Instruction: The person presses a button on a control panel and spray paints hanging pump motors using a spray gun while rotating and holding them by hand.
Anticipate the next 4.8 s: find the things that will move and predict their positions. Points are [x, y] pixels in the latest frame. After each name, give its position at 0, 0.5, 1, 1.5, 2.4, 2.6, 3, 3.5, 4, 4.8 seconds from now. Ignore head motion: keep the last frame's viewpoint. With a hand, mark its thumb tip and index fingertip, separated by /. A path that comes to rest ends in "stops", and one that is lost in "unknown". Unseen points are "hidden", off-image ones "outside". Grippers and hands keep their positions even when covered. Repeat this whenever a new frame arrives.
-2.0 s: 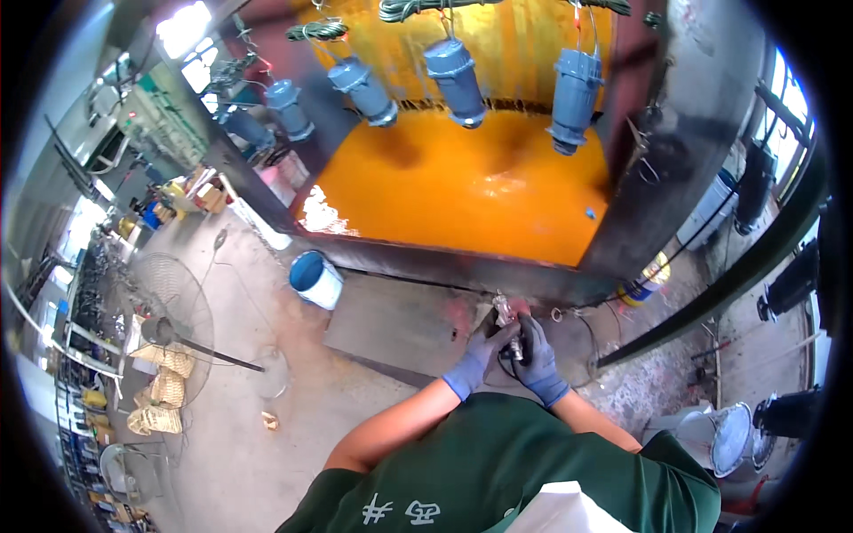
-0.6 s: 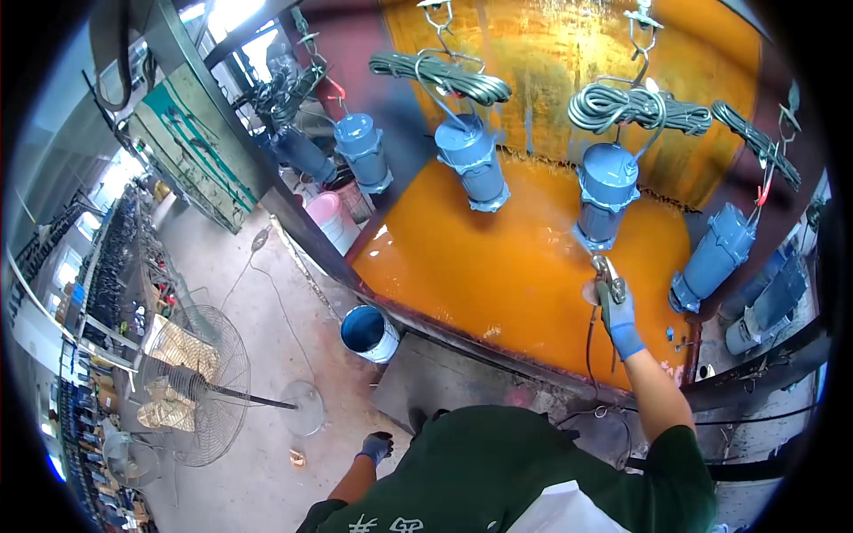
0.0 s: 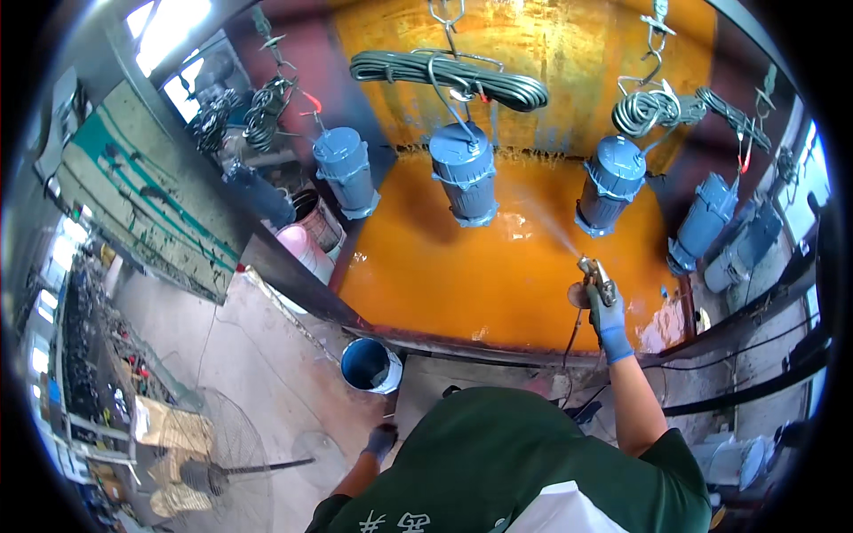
metal spray gun: [597, 281] [551, 317] [613, 267] [591, 254] [568, 295] [585, 270] [553, 278] [566, 261] [556, 333] [588, 368]
blue pump motor with coiled cable: [464, 173] [471, 189] [467, 171] [455, 175] [426, 175] stops
left hand: [398, 429]/[399, 425] [513, 132]/[523, 102] [499, 113]/[502, 95] [374, 118]/[375, 103] [380, 430]/[379, 435] [379, 425]/[379, 430] [394, 407]/[393, 408] [378, 428]/[380, 434] [383, 425]/[384, 426] [385, 409]/[386, 411]
right hand: [579, 295]/[581, 292] [553, 321]/[557, 317] [599, 279]/[600, 276] [591, 264]/[591, 258] [570, 306]/[574, 301] [577, 280]/[583, 275] [555, 288]/[559, 285] [557, 275]/[562, 275] [543, 338]/[550, 337] [575, 368]/[580, 367]

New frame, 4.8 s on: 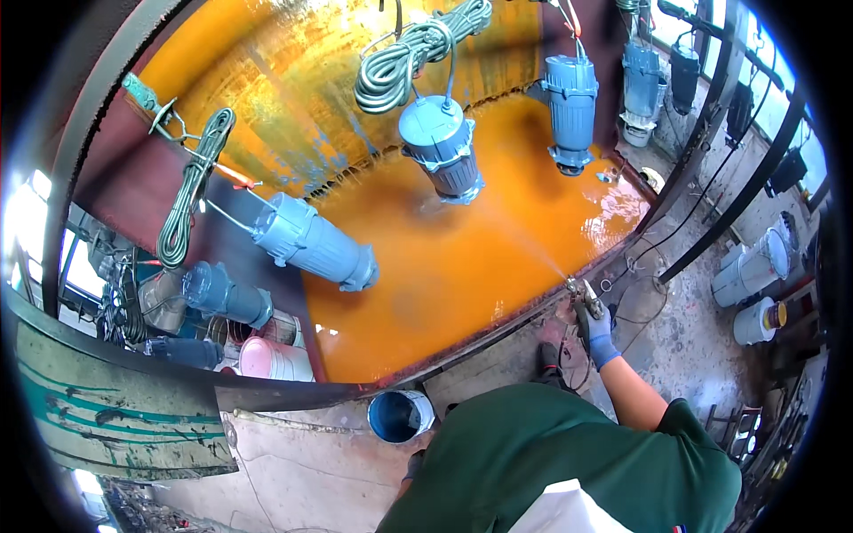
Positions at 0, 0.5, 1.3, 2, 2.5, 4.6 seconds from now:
metal spray gun: [585, 297] [580, 302] [583, 290] [590, 268] [607, 258] [625, 263]
left hand: [433, 448]/[435, 449] [439, 413]/[440, 415] [438, 431]/[440, 432] [455, 437]/[456, 439] [477, 443]/[475, 444] [380, 217]/[354, 197]
right hand: [574, 306]/[577, 301] [571, 306]/[572, 306] [571, 297]/[572, 295] [582, 272]/[580, 275] [601, 261]/[598, 263] [619, 266]/[618, 266]

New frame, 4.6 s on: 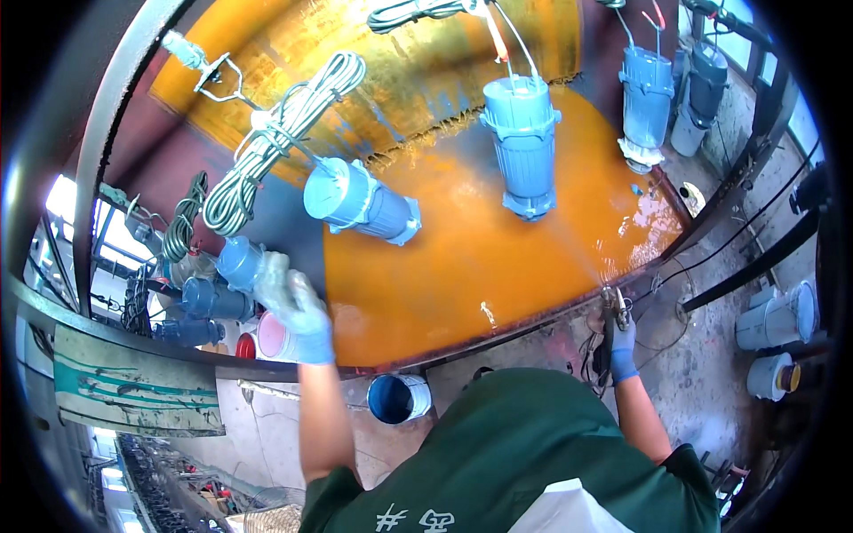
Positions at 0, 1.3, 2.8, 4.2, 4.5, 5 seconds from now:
metal spray gun: [616, 306] [546, 272] [504, 326] [689, 270] [698, 264] [698, 232]
blue pump motor with coiled cable: [360, 203] hidden [474, 204] stops
right hand: [606, 310]/[608, 306] [537, 295]/[540, 290] [509, 338]/[513, 325] [684, 285]/[687, 272] [697, 276]/[701, 265] [693, 243]/[698, 238]

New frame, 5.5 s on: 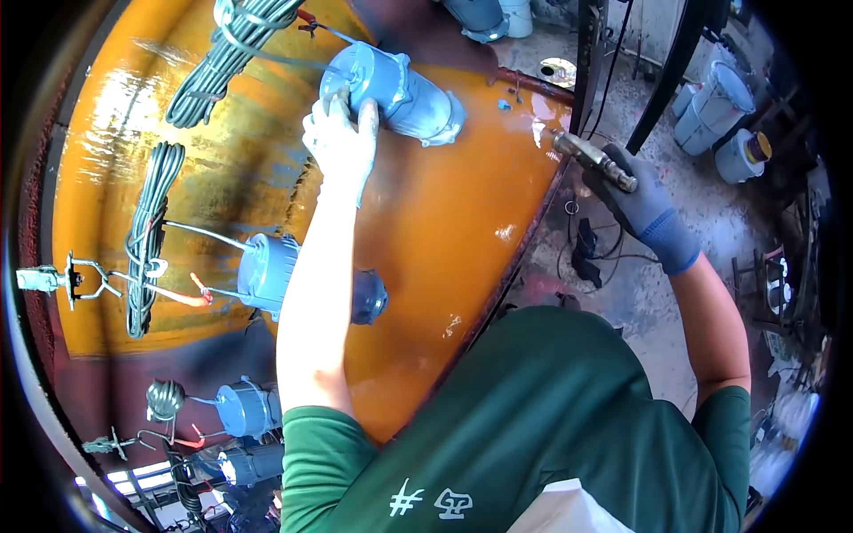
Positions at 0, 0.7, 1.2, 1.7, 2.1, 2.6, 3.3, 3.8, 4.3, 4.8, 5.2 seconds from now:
metal spray gun: [593, 160] [540, 209] [562, 185] [572, 196] [577, 188] [586, 203] [598, 169] [601, 206] [602, 157] [597, 159] [577, 157]
blue pump motor with coiled cable: [392, 95] [388, 98] [406, 99] [462, 74] [482, 76] [493, 73] [460, 81] [487, 70] [457, 75] [435, 82] [418, 106]
left hand: [374, 105]/[344, 91] [288, 31]/[273, 6] [314, 25]/outside [321, 11]/outside [296, 28]/[271, 3] [269, 55]/[245, 23] [182, 110]/[168, 105] [215, 59]/[209, 52] [196, 97]/[197, 87] [178, 144]/[180, 120] [169, 150]/[156, 132]
right hand: [585, 190]/[593, 175] [546, 224]/[553, 215] [557, 208]/[559, 200] [562, 222]/[567, 213] [576, 207]/[579, 203] [592, 219]/[591, 209] [598, 190]/[605, 181] [612, 221]/[608, 206] [606, 176]/[607, 170] [603, 169]/[607, 163] [583, 178]/[586, 175]

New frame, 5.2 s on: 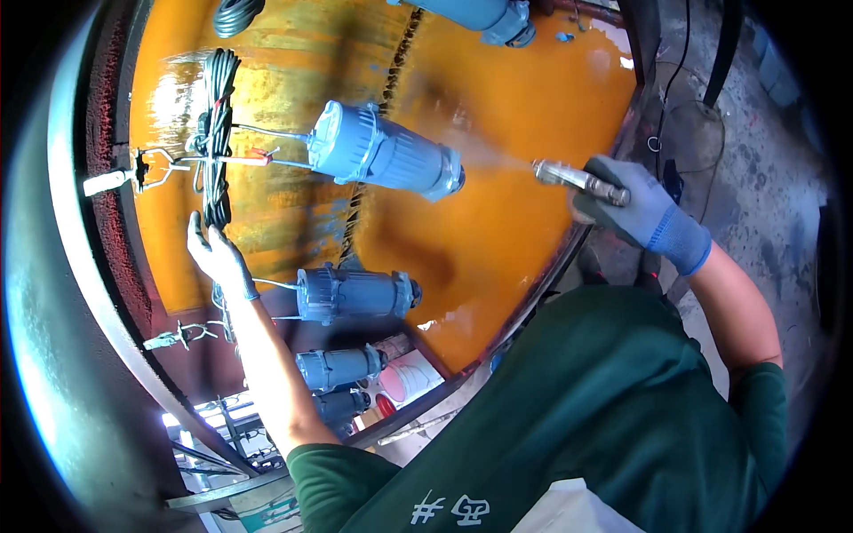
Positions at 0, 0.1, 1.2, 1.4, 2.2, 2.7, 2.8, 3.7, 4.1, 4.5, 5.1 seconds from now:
metal spray gun: [580, 181] [575, 213] [543, 196] [537, 208] [545, 156] [565, 212] [570, 181] [539, 229] [545, 216] [576, 202] [551, 197]
blue pump motor with coiled cable: [385, 152] [386, 157] [380, 162] [384, 169] [380, 165] [388, 147] [389, 150] [367, 187] [368, 193] [379, 206] [360, 229]
left hand: [209, 229]/[193, 218] [209, 221]/[191, 212] [190, 137]/[196, 120] [178, 198]/[194, 171] [209, 283]/[192, 270] [211, 243]/[221, 218] [208, 247]/[217, 223] [224, 256]/[225, 238] [227, 288]/[227, 269] [222, 277]/[215, 268] [200, 220]/[189, 197]
right hand: [581, 213]/[592, 202] [580, 220]/[590, 209] [541, 214]/[553, 205] [541, 217]/[551, 204] [546, 177]/[553, 171] [578, 216]/[573, 200] [580, 197]/[572, 179] [547, 242]/[541, 224] [551, 240]/[555, 231] [573, 232]/[579, 221] [552, 216]/[556, 213]

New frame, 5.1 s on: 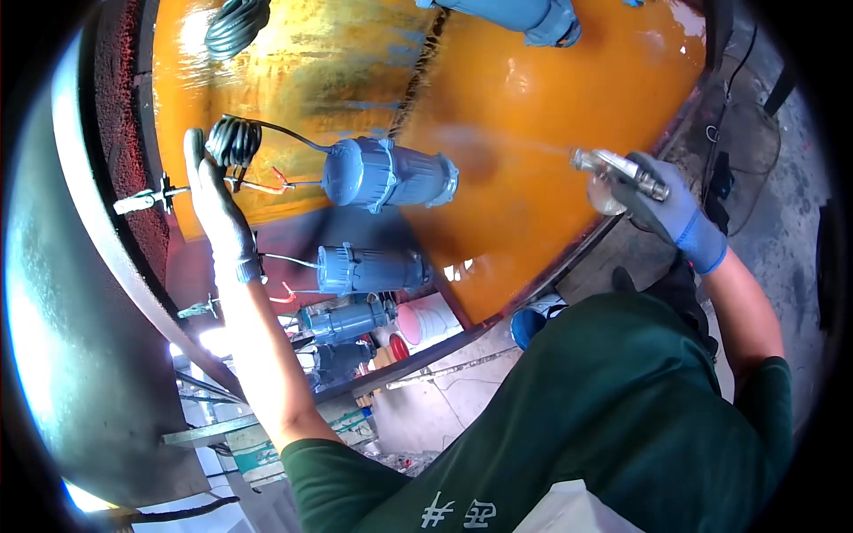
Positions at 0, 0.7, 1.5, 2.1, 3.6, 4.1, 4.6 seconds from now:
metal spray gun: [618, 173] [594, 179] [580, 236] [551, 182] [534, 155] [574, 188] [534, 206]
blue pump motor with coiled cable: [388, 175] [395, 159] [394, 160] [386, 173] [337, 211] [341, 215] [344, 208]
left hand: [202, 159]/[193, 134] [230, 252]/[237, 235] [224, 237]/[235, 217] [243, 267]/[234, 255] [522, 351]/[511, 342] [222, 260]/[195, 256] [236, 248]/[231, 230]
right hand: [616, 196]/[620, 193] [592, 201]/[593, 192] [590, 241]/[586, 218] [554, 203]/[553, 182] [538, 177]/[538, 162] [579, 210]/[581, 198] [540, 219]/[533, 200]

